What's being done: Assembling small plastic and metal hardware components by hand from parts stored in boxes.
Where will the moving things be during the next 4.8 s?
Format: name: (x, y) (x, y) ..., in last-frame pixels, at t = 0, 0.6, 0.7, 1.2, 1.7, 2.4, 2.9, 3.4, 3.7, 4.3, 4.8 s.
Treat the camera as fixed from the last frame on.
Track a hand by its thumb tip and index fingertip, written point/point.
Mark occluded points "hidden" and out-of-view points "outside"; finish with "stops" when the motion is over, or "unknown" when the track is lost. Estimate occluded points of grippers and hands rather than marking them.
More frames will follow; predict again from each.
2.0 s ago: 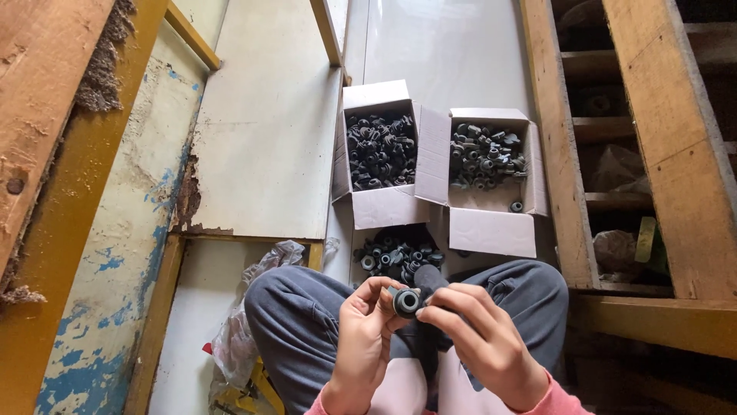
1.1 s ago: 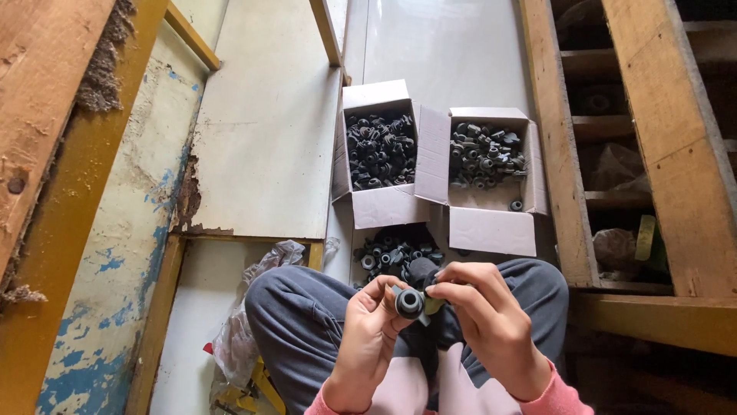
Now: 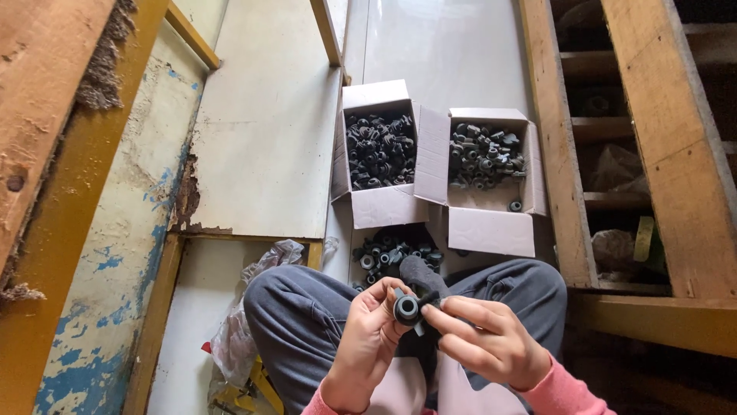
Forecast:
grey threaded plastic fitting: (407, 309) (401, 311) (401, 316) (408, 328) (410, 329) (414, 334) (421, 308) (412, 311) (409, 310) (414, 310) (413, 303)
green and dark grey cloth: (424, 288) (423, 292) (419, 294) (421, 304) (411, 295) (414, 302) (440, 303) (404, 292) (408, 305) (436, 309) (421, 321)
left hand: (396, 289)/(406, 294) (387, 290)/(399, 295) (381, 299)/(390, 301) (386, 321)/(390, 326) (387, 317)/(391, 324) (405, 310)/(400, 321) (403, 309)/(401, 311) (407, 319)/(411, 326) (399, 306)/(404, 312) (390, 308)/(397, 306) (392, 295)/(398, 284)
right hand: (444, 339)/(449, 336) (449, 353)/(449, 352) (460, 347)/(442, 336) (434, 321)/(432, 322) (434, 327)/(430, 317) (428, 326)/(434, 328) (470, 319)/(475, 320) (424, 306)/(428, 305) (422, 311)/(423, 309) (469, 294)/(469, 290) (436, 310)/(438, 302)

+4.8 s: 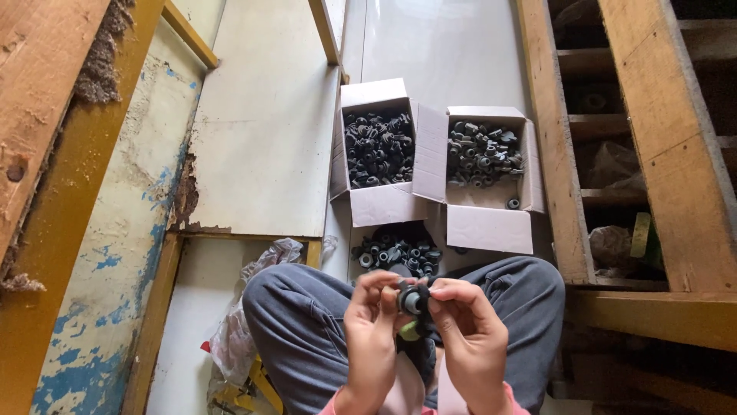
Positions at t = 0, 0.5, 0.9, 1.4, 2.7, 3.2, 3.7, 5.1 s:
grey threaded plastic fitting: (411, 300) (410, 304) (401, 300) (403, 302) (403, 298) (408, 302) (410, 301) (428, 298)
green and dark grey cloth: (419, 317) (428, 293) (415, 286) (414, 281) (414, 276) (419, 281) (417, 287) (441, 298)
left hand: (390, 291)/(396, 281) (416, 322)/(405, 291) (403, 312)/(392, 290) (407, 315)/(396, 269) (410, 311)/(395, 287) (421, 311)/(407, 283) (421, 313)/(404, 286) (424, 315)/(421, 275)
right hand: (434, 306)/(436, 299) (454, 304)/(466, 294) (423, 301)/(418, 289) (422, 303)/(421, 297) (424, 301)/(425, 297) (431, 305)/(424, 294) (432, 306)/(427, 295) (459, 298)/(456, 291)

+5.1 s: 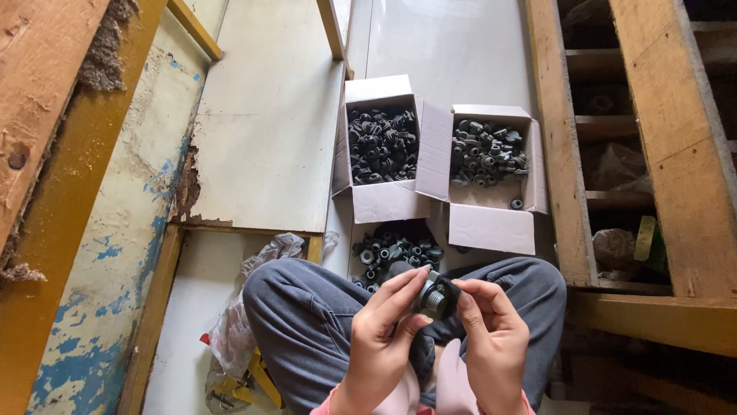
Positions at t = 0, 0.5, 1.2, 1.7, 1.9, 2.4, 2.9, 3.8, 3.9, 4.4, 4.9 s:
grey threaded plastic fitting: (432, 296) (432, 307) (417, 305) (409, 308) (405, 310) (411, 303) (403, 303) (417, 310) (415, 310) (418, 306) (416, 297)
green and dark grey cloth: (443, 296) (444, 310) (431, 306) (422, 313) (419, 318) (422, 302) (421, 322) (468, 304) (462, 301) (442, 306) (447, 304)
left hand: (427, 313)/(425, 273) (435, 338)/(430, 290) (432, 321)/(431, 292) (426, 325)/(417, 324) (417, 327)/(404, 342) (429, 318)/(421, 314) (414, 321)/(392, 337) (412, 327)/(421, 299) (409, 323)/(419, 302) (409, 305)/(426, 295) (404, 303)/(412, 291)
right hand: (462, 297)/(459, 289) (462, 305)/(456, 297) (450, 310)/(446, 300) (436, 304)/(430, 306) (431, 308)/(421, 315) (451, 302)/(433, 299) (434, 304)/(424, 310) (508, 297)/(505, 287) (500, 297)/(495, 287) (468, 290)/(457, 285) (474, 279)/(472, 267)

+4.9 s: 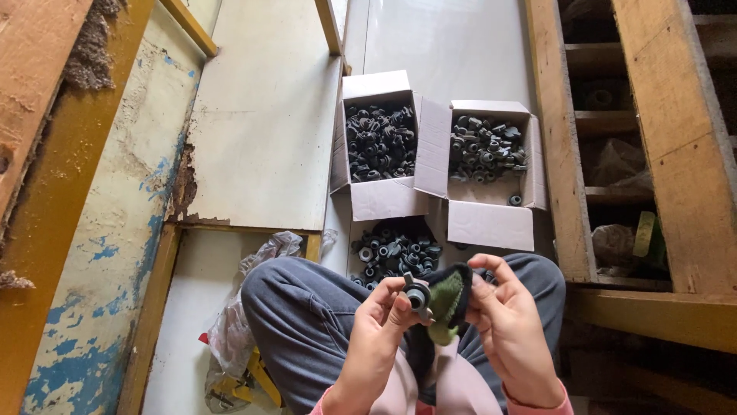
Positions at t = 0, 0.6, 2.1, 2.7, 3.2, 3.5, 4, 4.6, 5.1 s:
grey threaded plastic fitting: (416, 295) (414, 297) (411, 293) (414, 292) (428, 302) (415, 289) (442, 308) (447, 357) (419, 346)
green and dark grey cloth: (447, 302) (420, 326) (430, 300) (429, 299) (438, 297) (433, 295) (431, 307) (440, 332) (436, 339)
left hand: (404, 301)/(412, 289) (406, 299)/(403, 294) (418, 299)/(411, 296) (419, 297)/(414, 289) (433, 319)/(424, 291) (422, 302)/(414, 274) (441, 333)/(438, 294) (437, 369)/(435, 355) (428, 360)/(422, 328)
right hand: (474, 277)/(472, 265) (433, 294)/(429, 283) (423, 309)/(418, 303) (430, 301)/(433, 306) (445, 299)/(438, 303) (437, 316)/(435, 296) (458, 317)/(456, 308) (468, 332)/(465, 338) (451, 328)/(436, 336)

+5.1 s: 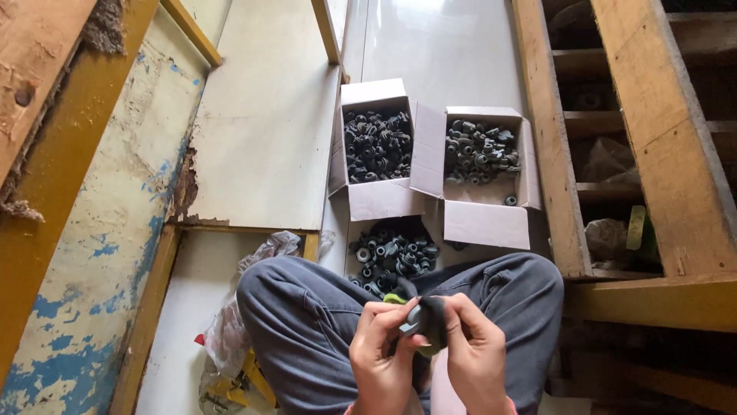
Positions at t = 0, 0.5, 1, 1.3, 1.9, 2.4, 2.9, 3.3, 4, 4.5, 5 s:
grey threaded plastic fitting: (412, 322) (434, 309) (398, 268) (373, 264) hidden hidden hidden hidden hidden hidden hidden
green and dark grey cloth: (431, 320) (444, 307) (420, 300) (422, 299) (445, 284) (450, 270) (443, 274) (463, 260) (428, 276) (438, 274) (414, 285)
grey threaded plastic fitting: hidden hidden hidden hidden hidden hidden (461, 178) (437, 244) (418, 269) (420, 281) (405, 275)
left hand: (421, 333)/(415, 306) (438, 323)/(431, 309) (399, 271)/(393, 263) (380, 262)/(369, 256) (453, 190)/(450, 191) (439, 184)/(445, 181) (458, 179)/(455, 183) (433, 250)/(425, 258) (418, 278)/(419, 265) (414, 289)/(411, 278) (393, 279)/(394, 274)
right hand: (445, 308)/(430, 318) (470, 297)/(449, 303) (428, 272)/(417, 271) (432, 272)/(422, 270) (444, 261)/(439, 269) (442, 256)/(440, 265) (458, 242)/(449, 250) (492, 254)/(458, 239) (425, 280)/(422, 251) (463, 255)/(460, 245) (430, 295)/(417, 286)

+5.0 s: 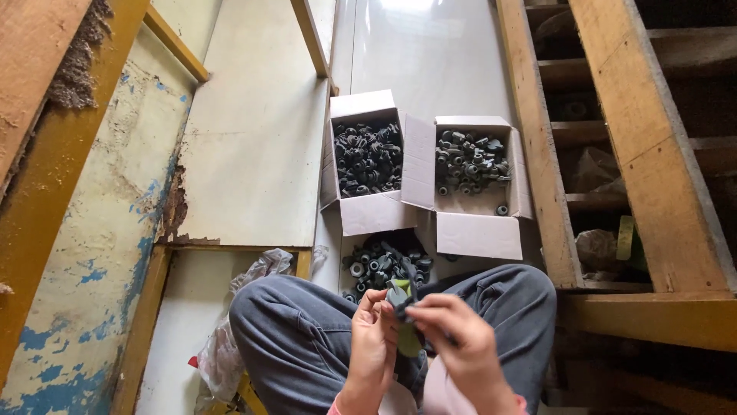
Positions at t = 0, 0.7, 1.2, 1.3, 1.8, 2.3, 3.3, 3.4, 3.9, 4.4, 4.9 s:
green and dark grey cloth: (405, 314) (405, 314) (419, 279) (418, 283) (417, 291) (393, 295) (410, 307) (410, 308) (417, 302) (415, 309) (409, 292)
grey threaded plastic fitting: (397, 299) (400, 309) (396, 305) (402, 309) (395, 295) (385, 282) (393, 299) (395, 301) (405, 300) (402, 307) (396, 302)
left hand: (385, 304)/(387, 297) (405, 313)/(397, 316) (405, 312)/(395, 309) (406, 316)/(399, 309) (391, 301)/(385, 291) (378, 294)/(370, 287) (389, 304)/(395, 289) (387, 308)/(400, 294) (386, 304)/(396, 302) (409, 322)/(393, 306) (390, 312)/(391, 294)
right hand: (421, 323)/(408, 315) (419, 319)/(408, 311) (422, 314)/(406, 302) (424, 302)/(412, 290) (440, 282)/(427, 269) (406, 303)/(403, 304) (420, 301)/(411, 284) (422, 298)/(408, 282) (410, 308)/(414, 295) (421, 320)/(418, 312) (420, 328)/(408, 308)

